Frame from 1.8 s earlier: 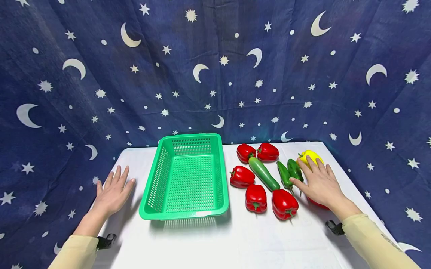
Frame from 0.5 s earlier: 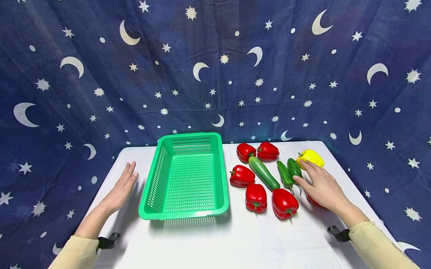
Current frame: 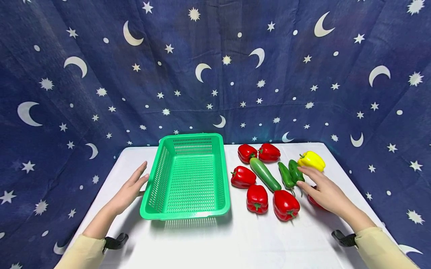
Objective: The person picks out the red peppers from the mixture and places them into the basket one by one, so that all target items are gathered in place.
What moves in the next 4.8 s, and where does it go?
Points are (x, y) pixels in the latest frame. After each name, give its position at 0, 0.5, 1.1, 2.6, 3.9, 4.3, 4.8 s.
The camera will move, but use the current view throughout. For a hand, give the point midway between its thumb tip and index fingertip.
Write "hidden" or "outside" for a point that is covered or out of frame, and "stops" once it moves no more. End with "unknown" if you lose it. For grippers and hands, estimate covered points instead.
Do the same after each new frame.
left hand: (147, 169) (152, 171) (153, 174) (153, 176) (151, 185) stops
right hand: (301, 177) (312, 181) (323, 187) (326, 191) (320, 189) stops

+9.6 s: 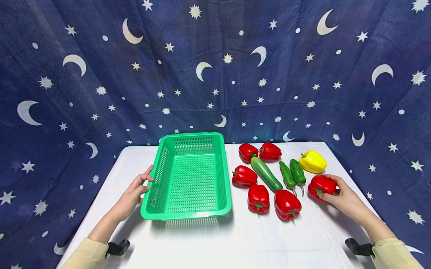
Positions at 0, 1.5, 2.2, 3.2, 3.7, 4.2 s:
red bell pepper: (322, 188) (272, 152) (241, 145) (209, 140) (196, 138) (180, 139)
right hand: (326, 187) (275, 150) (244, 142) (210, 137) (197, 135) (180, 136)

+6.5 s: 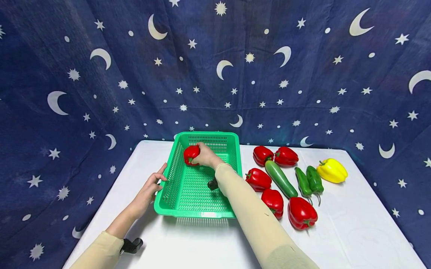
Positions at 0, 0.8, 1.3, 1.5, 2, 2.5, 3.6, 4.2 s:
right hand: (195, 153) (195, 155) (202, 151) (211, 145) (241, 140) (274, 145) (295, 154) (294, 151)

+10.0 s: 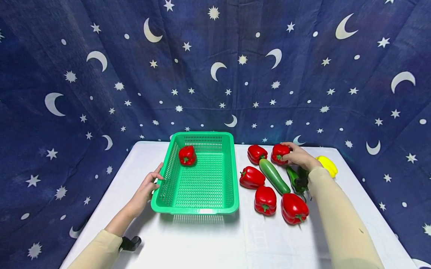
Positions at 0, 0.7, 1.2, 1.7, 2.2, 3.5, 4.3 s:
red bell pepper: (281, 155) (277, 144) (267, 141) (250, 142) (237, 143) (204, 138) (203, 149)
right hand: (283, 152) (280, 142) (270, 140) (252, 141) (239, 142) (205, 137) (204, 147)

